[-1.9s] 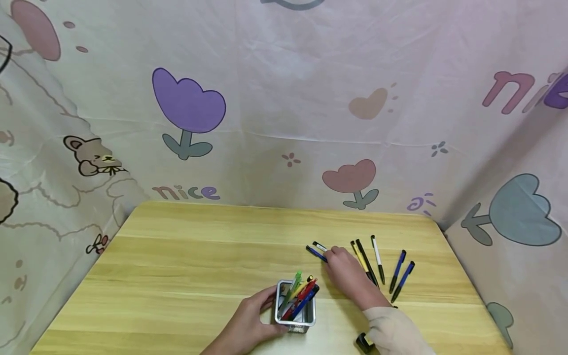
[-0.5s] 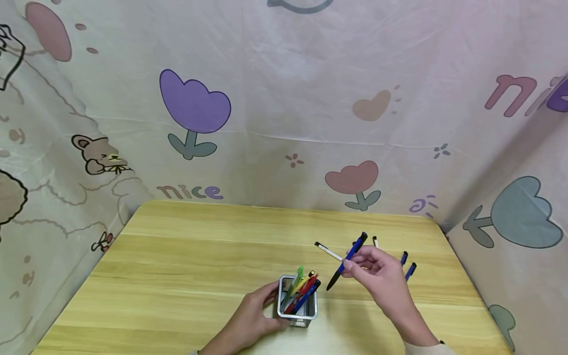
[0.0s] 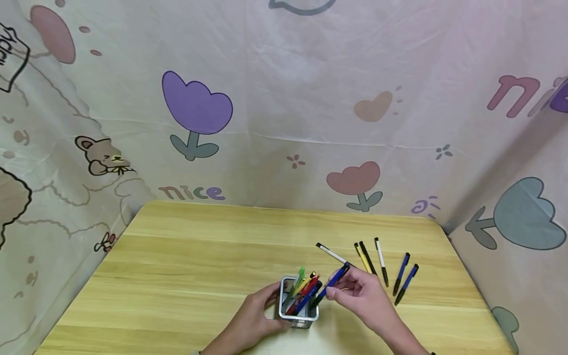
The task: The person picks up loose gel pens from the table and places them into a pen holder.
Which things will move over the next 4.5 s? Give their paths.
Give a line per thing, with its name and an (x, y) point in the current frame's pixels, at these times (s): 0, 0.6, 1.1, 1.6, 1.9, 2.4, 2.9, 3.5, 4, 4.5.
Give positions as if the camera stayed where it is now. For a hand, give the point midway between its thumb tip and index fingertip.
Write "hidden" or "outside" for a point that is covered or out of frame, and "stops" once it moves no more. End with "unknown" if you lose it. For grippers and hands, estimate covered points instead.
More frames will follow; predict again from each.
blue gel pen: (330, 285) (316, 298) (310, 298) stops
white gel pen: (337, 256) (337, 256) (337, 256) (337, 256) (337, 258) (335, 255) (335, 257) (340, 256) (342, 256) (337, 270)
right hand: (324, 291) (314, 307) (321, 297) (332, 269) (332, 261) (330, 258) (329, 263) (334, 259) (336, 258) (332, 274)

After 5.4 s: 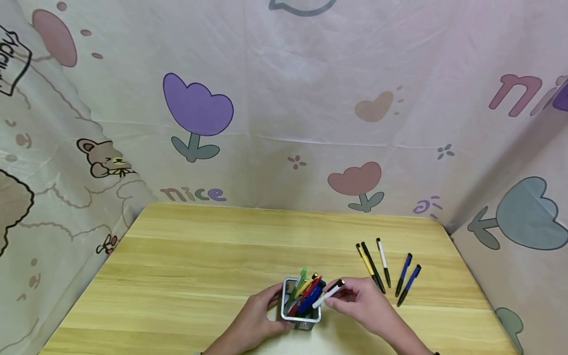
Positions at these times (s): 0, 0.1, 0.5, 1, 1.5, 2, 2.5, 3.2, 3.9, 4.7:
white gel pen: (322, 299) (320, 300) (308, 309) stops
yellow gel pen: (368, 266) (368, 266) (368, 266) (368, 266) (368, 266) (364, 260) (364, 258) (363, 259) (354, 260) (345, 260)
right hand: (320, 303) (319, 306) (317, 307) (332, 291) (354, 266) (358, 263) (361, 265) (358, 261) (347, 255) (343, 258)

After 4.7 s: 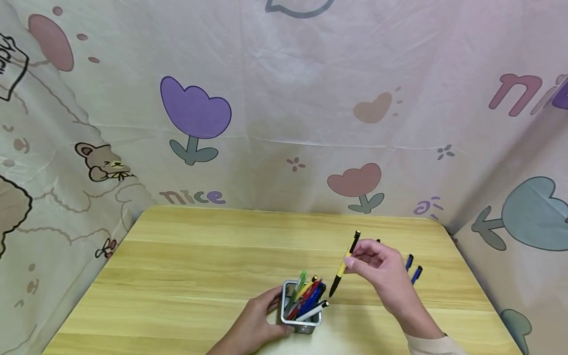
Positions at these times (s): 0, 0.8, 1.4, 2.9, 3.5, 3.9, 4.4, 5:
yellow gel pen: (344, 263) (319, 285) (317, 292) (307, 302) stops
right hand: (343, 261) (318, 283) (319, 284) (369, 259) (373, 264) (374, 263) (373, 263) (363, 252)

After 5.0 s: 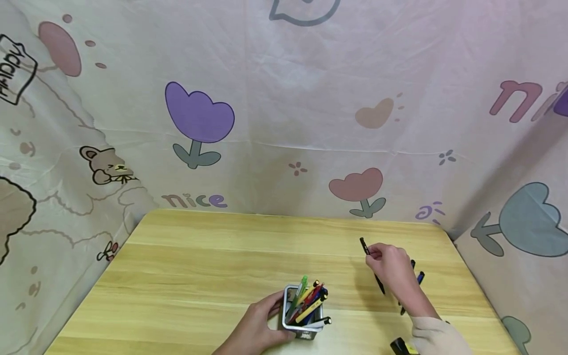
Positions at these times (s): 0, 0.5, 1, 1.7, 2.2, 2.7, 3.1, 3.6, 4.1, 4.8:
black gel pen: (373, 266) (358, 267) (352, 269) (328, 286) (323, 299) (318, 305) stops
white gel pen: (390, 250) (390, 250) (390, 250) (390, 250) (390, 250) (390, 250) (390, 250) (390, 250) (392, 258) (393, 265)
right hand: (365, 257) (353, 260) (349, 267) (328, 283) (321, 299) (323, 302) (338, 287) (363, 262) (380, 254) (389, 263)

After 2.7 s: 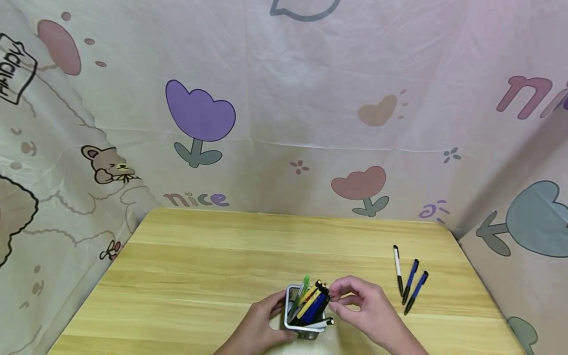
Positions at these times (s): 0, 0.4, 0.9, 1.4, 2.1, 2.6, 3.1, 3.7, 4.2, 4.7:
white gel pen: (399, 270) (399, 270) (399, 270) (398, 268) (397, 266) (396, 269) (395, 267) (378, 262) (367, 259) (357, 264)
right hand: (325, 303) (340, 287) (366, 262) (383, 254) (393, 263) (393, 266) (390, 261) (375, 254) (363, 250) (354, 255)

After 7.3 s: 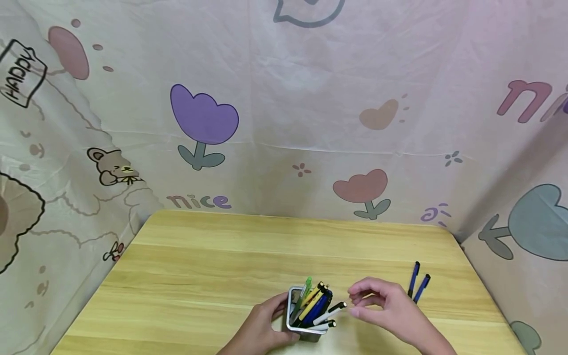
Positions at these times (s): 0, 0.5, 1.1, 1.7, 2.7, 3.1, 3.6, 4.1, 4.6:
blue gel pen: (413, 280) (413, 280) (413, 280) (409, 285) (407, 282) (403, 274) (385, 263) hidden (356, 266)
right hand: (345, 306) (376, 276) (405, 268) (413, 279) (408, 280) (402, 269) (389, 257) (371, 256) (361, 260)

